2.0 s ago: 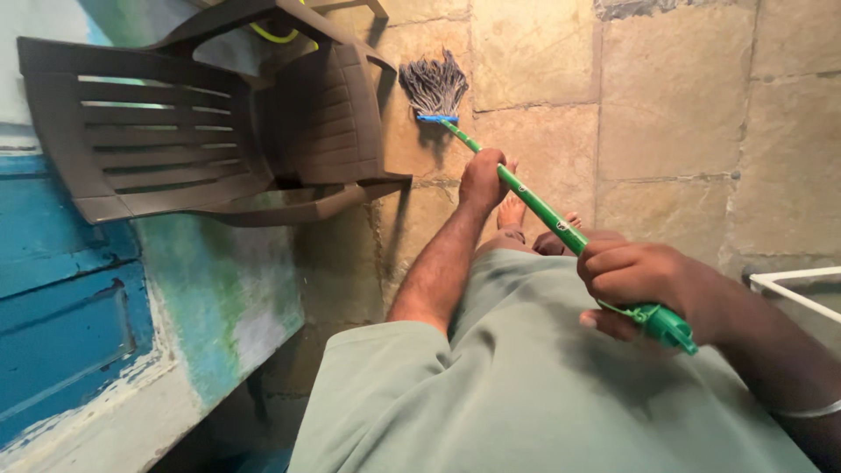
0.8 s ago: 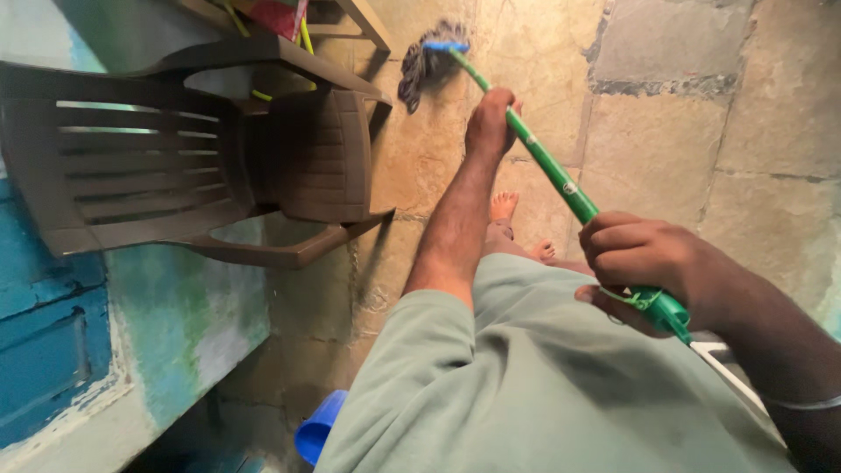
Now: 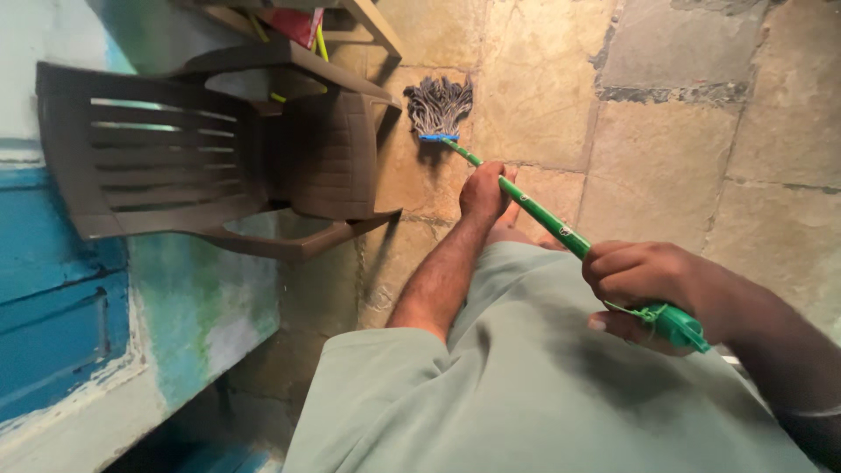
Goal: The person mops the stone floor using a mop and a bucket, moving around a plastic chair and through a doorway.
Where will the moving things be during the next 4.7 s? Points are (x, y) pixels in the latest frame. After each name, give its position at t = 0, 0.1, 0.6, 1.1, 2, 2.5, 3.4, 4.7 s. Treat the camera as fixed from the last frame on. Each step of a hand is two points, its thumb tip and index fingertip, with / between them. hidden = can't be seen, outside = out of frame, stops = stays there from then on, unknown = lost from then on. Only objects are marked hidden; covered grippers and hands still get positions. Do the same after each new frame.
string mop with green handle: (511, 191) (514, 182) (534, 93) outside outside outside outside outside
left hand: (515, 172)/(505, 178) (516, 166)/(505, 173) (531, 96)/(522, 102) (519, 15)/(510, 21) outside outside outside outside
right hand: (593, 321)/(630, 308) (596, 303)/(636, 290) (638, 169)/(690, 151) (597, 54)/(631, 33) outside outside outside outside

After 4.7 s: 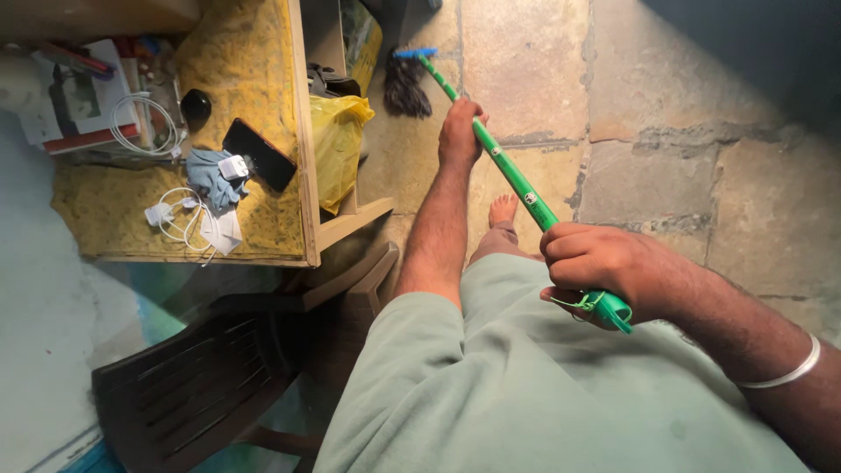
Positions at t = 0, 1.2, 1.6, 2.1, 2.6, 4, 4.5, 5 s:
string mop with green handle: (486, 139) (520, 164) (557, 181) (631, 217) (710, 217) outside outside outside
left hand: (486, 121)/(480, 120) (516, 150)/(508, 148) (542, 163)/(532, 157) (596, 184)/(584, 178) (651, 176)/(653, 170) (833, 193)/(809, 159) outside outside
right hand: (548, 301)/(575, 289) (582, 322)/(623, 319) (645, 364)/(691, 363) (754, 438)/(810, 444) (828, 469)/outside outside outside outside

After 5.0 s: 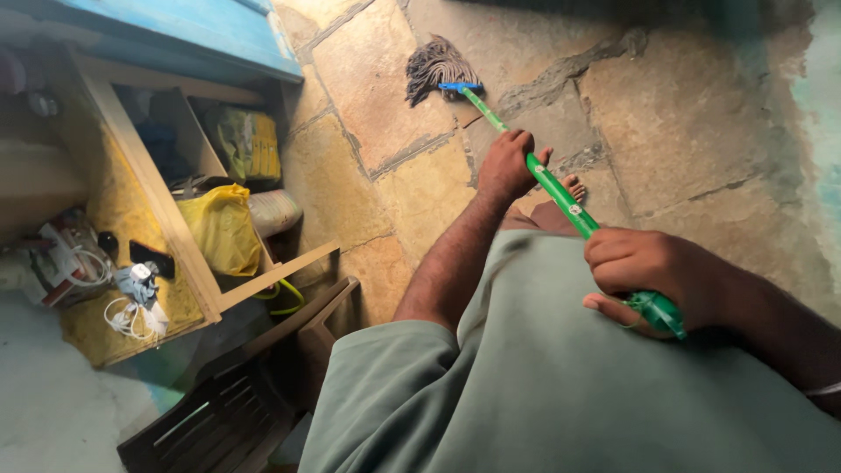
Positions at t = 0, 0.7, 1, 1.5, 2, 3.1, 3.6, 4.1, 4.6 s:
string mop with green handle: (534, 163) (426, 306) (400, 361) (366, 405) (341, 403) (406, 397) (380, 414) (334, 456) (371, 438)
left hand: (548, 152)/(527, 151) (443, 266)/(435, 267) (418, 313)/(413, 312) (391, 349)/(385, 343) (374, 351)/(372, 336) (451, 331)/(456, 328) (411, 353)/(424, 341) (375, 387)/(371, 376) (401, 374)/(399, 373)
right hand: (590, 302)/(625, 295) (477, 461)/(500, 444) outside outside outside outside outside outside outside

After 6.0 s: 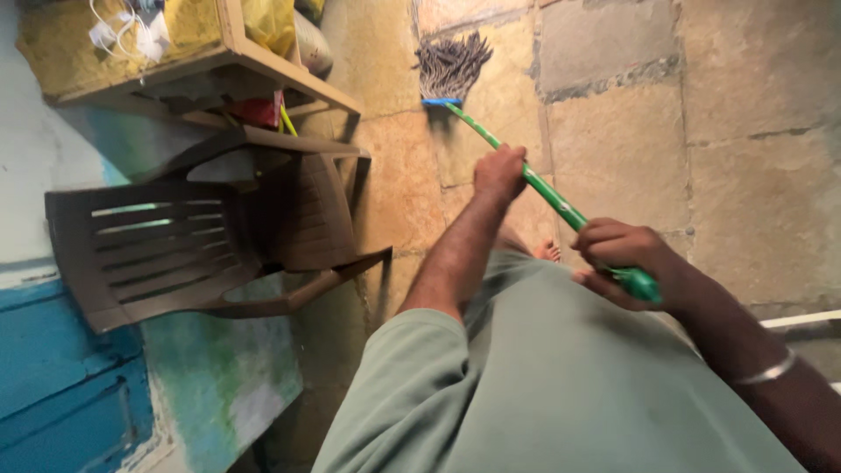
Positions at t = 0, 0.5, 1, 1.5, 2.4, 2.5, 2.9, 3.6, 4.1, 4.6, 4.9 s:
string mop with green handle: (528, 175) (587, 133) (525, 163) (499, 200) (537, 204) (519, 211) (489, 220) (582, 224) (512, 250) (509, 260) (568, 272)
left hand: (524, 166)/(522, 165) (591, 141)/(587, 137) (527, 158)/(520, 154) (501, 187)/(495, 183) (540, 195)/(538, 187) (522, 198)/(519, 190) (498, 205)/(490, 203) (592, 209)/(586, 205) (521, 233)/(515, 230) (516, 241)/(512, 238) (572, 250)/(566, 247)
right hand: (580, 277)/(613, 274) (609, 264)/(645, 263) (543, 309)/(584, 294) (546, 332)/(579, 322) (559, 334)/(593, 324) (536, 340)/(572, 326) (516, 338)/(555, 328) (598, 364)/(644, 371) (530, 398)/(570, 387) (549, 396)/(591, 391) (598, 424)/(643, 430)

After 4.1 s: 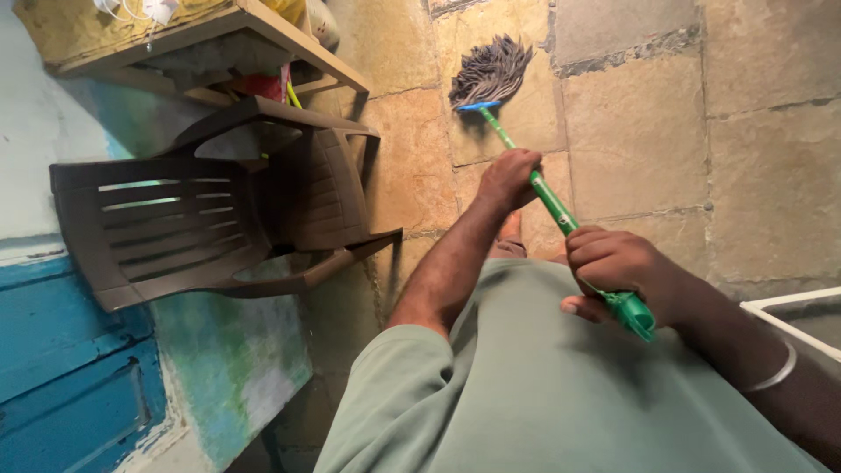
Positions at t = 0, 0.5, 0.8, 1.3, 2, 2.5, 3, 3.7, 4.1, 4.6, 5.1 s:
string mop with green handle: (535, 177) (532, 190) (594, 201) (591, 208) (525, 250) (516, 253) (578, 258) (553, 274) (512, 281) (601, 298) (578, 308)
left hand: (540, 174)/(534, 172) (535, 184)/(530, 182) (593, 193)/(586, 189) (590, 198)/(582, 197) (524, 225)/(519, 225) (517, 233)/(514, 229) (581, 234)/(577, 230) (561, 248)/(554, 242) (522, 255)/(514, 250) (601, 270)/(599, 263) (577, 276)/(574, 273)
right hand: (561, 305)/(605, 291) (579, 306)/(625, 299) (632, 331)/(681, 334) (614, 348)/(663, 345) (562, 389)/(604, 378) (552, 379)/(594, 374) (628, 394)/(667, 410) (567, 436)/(617, 434) (534, 449)/(585, 434) outside outside

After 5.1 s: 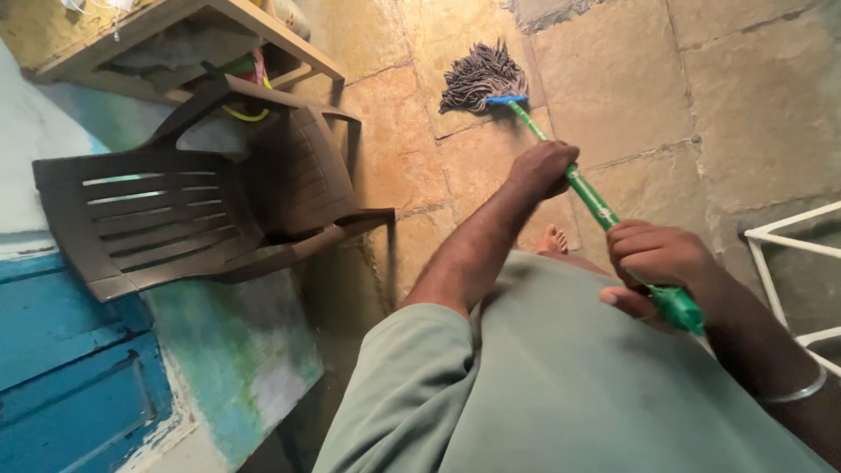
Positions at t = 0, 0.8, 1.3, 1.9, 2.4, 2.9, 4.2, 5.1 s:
string mop with green handle: (572, 173) (556, 233) (643, 225) (598, 189) (540, 185) (514, 184) (527, 224) (575, 223)
left hand: (572, 170)/(568, 169) (548, 216)/(545, 215) (629, 204)/(627, 202) (593, 179)/(587, 167) (572, 190)/(559, 177) (569, 269)/(527, 273) (621, 342)/(599, 361) (669, 354)/(643, 364)
right hand: (598, 296)/(651, 284) (618, 364)/(661, 353) (737, 375)/(786, 382) (649, 274)/(683, 271) (571, 194)/(582, 152) (499, 185)/(503, 174) (488, 212)/(501, 203) (532, 199)/(553, 194)

